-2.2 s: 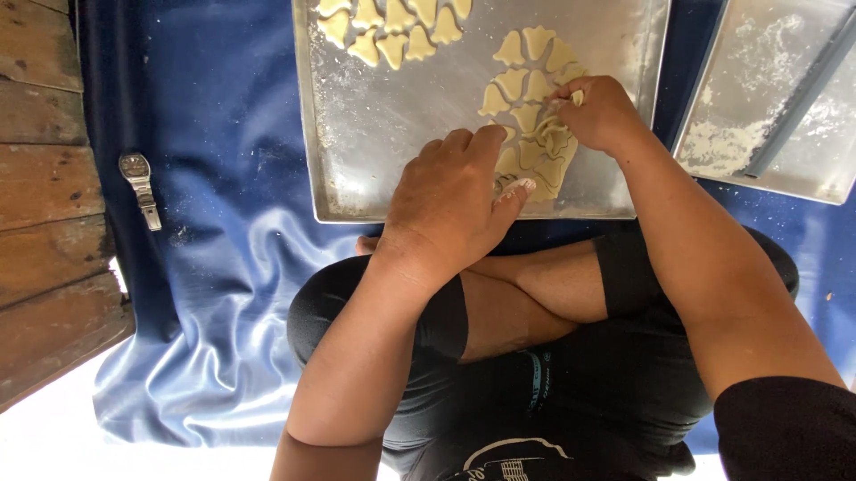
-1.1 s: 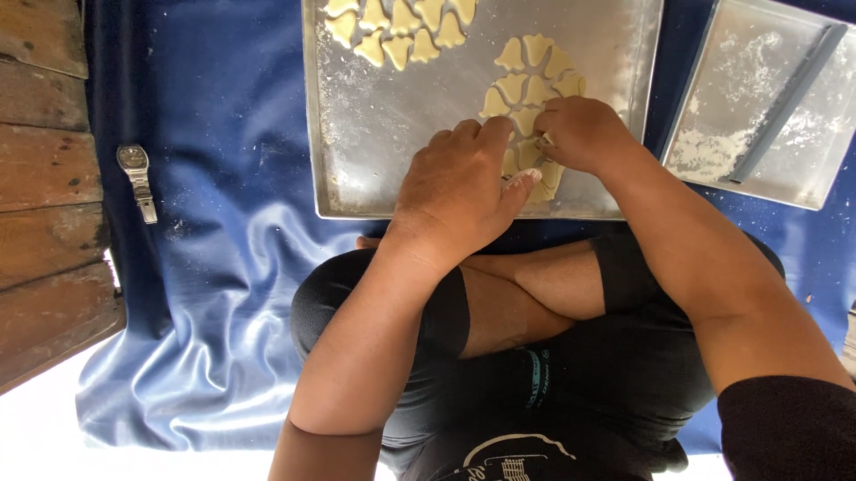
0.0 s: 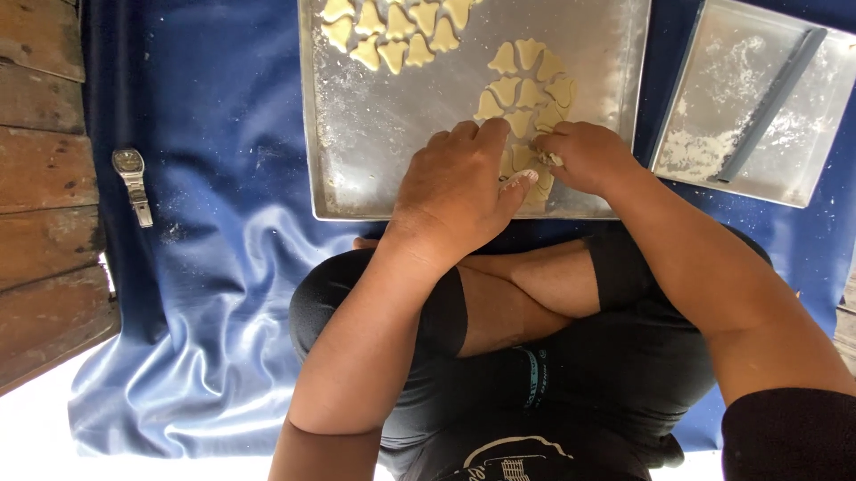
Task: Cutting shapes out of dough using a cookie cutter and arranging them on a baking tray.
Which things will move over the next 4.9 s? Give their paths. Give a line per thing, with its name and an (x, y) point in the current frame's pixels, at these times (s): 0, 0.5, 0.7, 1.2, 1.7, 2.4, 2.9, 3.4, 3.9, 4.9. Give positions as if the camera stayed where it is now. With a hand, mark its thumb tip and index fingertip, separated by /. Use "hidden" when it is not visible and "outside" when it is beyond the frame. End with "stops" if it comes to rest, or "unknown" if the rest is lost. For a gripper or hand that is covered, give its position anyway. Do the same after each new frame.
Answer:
bunch of dough scraps: (552, 159) (579, 158) (577, 152) (569, 145) (568, 155) (569, 149) (580, 140) (573, 138) (582, 127) (577, 127)
left hand: (515, 180)/(495, 134) (517, 178)/(494, 133) (516, 181)/(495, 135) (517, 185)/(496, 134) (517, 186)/(496, 137) (519, 185)/(497, 138) (516, 186)/(495, 135) (517, 185)/(493, 135) (523, 225)/(514, 222) (545, 274)/(538, 266)
right hand: (554, 169)/(545, 146) (579, 165)/(577, 154) (565, 162)/(573, 149) (554, 159)/(572, 147) (562, 165)/(564, 155) (559, 159)/(567, 147) (576, 147)/(585, 144) (564, 151)/(577, 139) (570, 143)/(580, 139) (580, 135)/(572, 123)

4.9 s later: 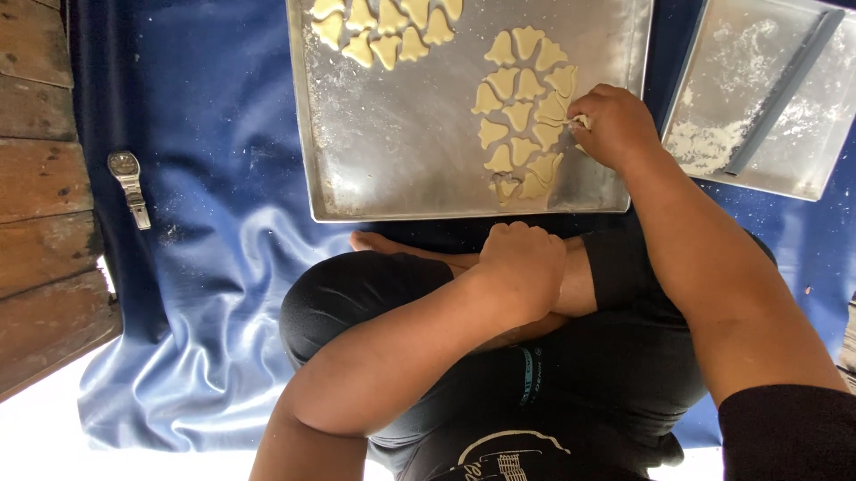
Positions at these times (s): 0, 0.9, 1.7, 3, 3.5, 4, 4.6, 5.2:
bunch of dough scraps: (580, 122) (570, 126) (568, 127) (563, 114) (549, 124) (610, 86) (584, 78) (593, 75)
right hand: (583, 130)/(575, 117) (578, 121)/(567, 118) (570, 117)/(561, 119) (564, 122)/(556, 113) (554, 118)/(548, 110) (621, 64)/(608, 54) (589, 84)/(580, 59) (586, 77)/(588, 73)

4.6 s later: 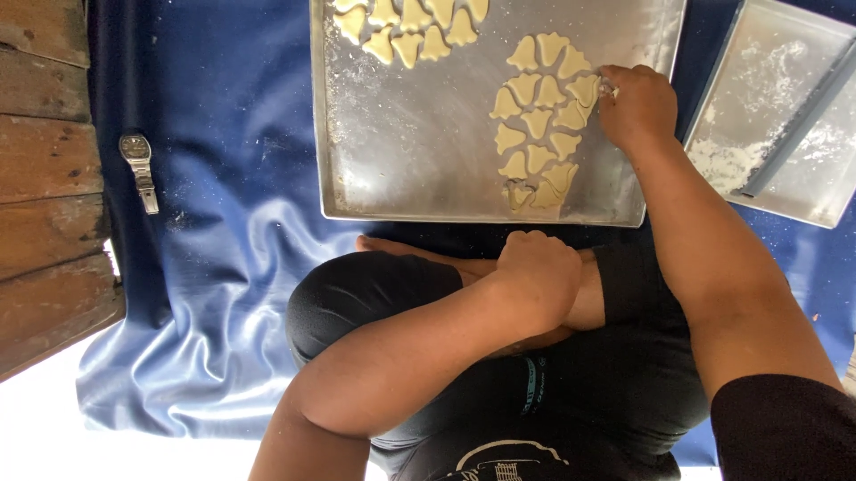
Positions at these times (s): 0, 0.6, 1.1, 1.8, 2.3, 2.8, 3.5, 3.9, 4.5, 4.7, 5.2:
bunch of dough scraps: (609, 90) (618, 87) (611, 117) (605, 105) (649, 99) (546, 128) (447, 106) (417, 120) stops
left hand: (548, 289)/(539, 288) (555, 287)/(545, 287) (551, 286)/(543, 286) (558, 292)/(550, 282) (550, 278)/(543, 270) (518, 81)/(574, 98) (392, 17)/(455, 57) (378, 46)/(403, 74) (370, 46)/(403, 82) (362, 42)/(405, 79) (358, 41)/(410, 72)
right hand: (613, 96)/(607, 71) (611, 89)/(612, 85) (614, 95)/(612, 94) (595, 119)/(601, 119) (664, 75)/(666, 57) (550, 125)/(540, 123) (582, 175)/(583, 163) (583, 176)/(578, 166) (587, 179)/(585, 175) (581, 193)/(578, 196) (575, 204)/(573, 193)

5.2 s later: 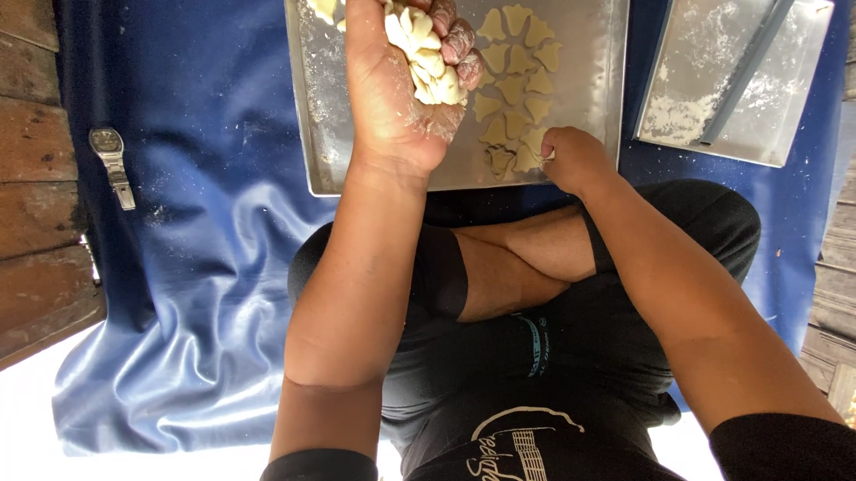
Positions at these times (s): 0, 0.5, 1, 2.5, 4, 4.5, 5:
metal bell-shaped cookie cutter: (500, 159) (500, 159) (500, 159) (500, 159) (526, 152) stops
right hand: (552, 169)/(549, 158) (548, 152)/(548, 142) (547, 160)/(546, 153) (547, 132)/(565, 127) (542, 170)/(523, 137) stops

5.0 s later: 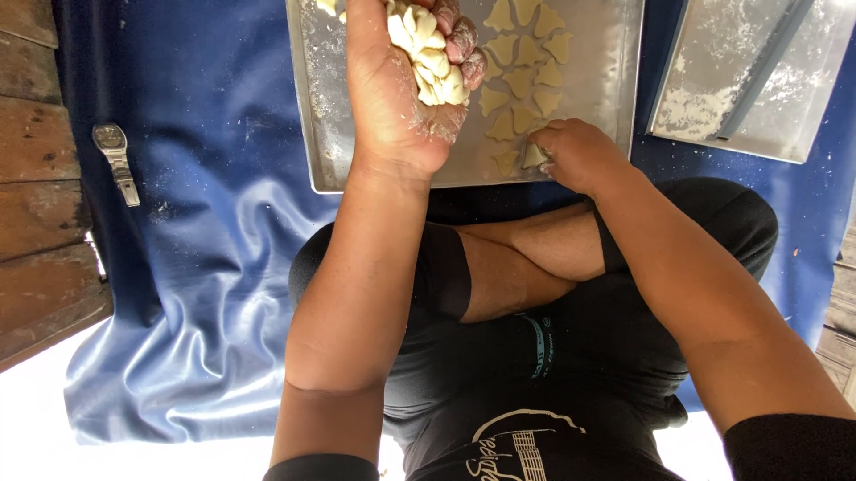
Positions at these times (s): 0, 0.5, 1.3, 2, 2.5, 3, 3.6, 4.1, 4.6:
metal bell-shaped cookie cutter: (535, 156) (533, 155) (556, 147) (547, 139) (535, 138) (539, 136) (533, 138) (550, 136) (553, 141)
left hand: outside/(423, 6) outside/(427, 10) (515, 148)/(512, 148) (498, 163)/(531, 135) (482, 172)/(513, 137) (481, 182)/(516, 142) (486, 180)/(516, 139) (493, 176)/(525, 130) (508, 179)/(522, 126)
right hand: (556, 168)/(532, 140) (551, 168)/(536, 148) (568, 145)/(565, 121) (553, 140)/(552, 135) (553, 126)/(548, 130) (551, 125)/(541, 122) (541, 114)/(534, 120) (577, 103)/(571, 96) (545, 128)/(538, 127)

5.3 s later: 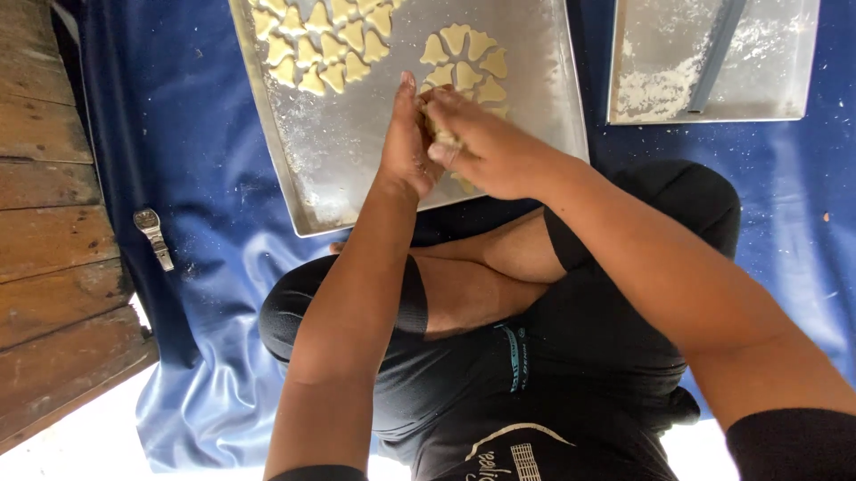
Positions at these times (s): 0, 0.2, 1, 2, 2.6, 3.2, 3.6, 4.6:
metal bell-shaped cookie cutter: hidden hidden (484, 179) (540, 111) stops
bunch of dough scraps: (439, 127) (430, 119) (415, 125) stops
left hand: (401, 77)/(458, 87) (400, 77)/(449, 85) (389, 84)/(401, 89) (392, 80)/(405, 86) (394, 80)/(408, 84) (395, 79)/(411, 84) stops
right hand: (435, 151)/(432, 119) (436, 127)/(412, 100) (490, 170)/(478, 163) (520, 168)/(515, 165) (519, 173)/(507, 162) (515, 174)/(507, 160) (515, 178)/(510, 164) (520, 178)/(501, 157)

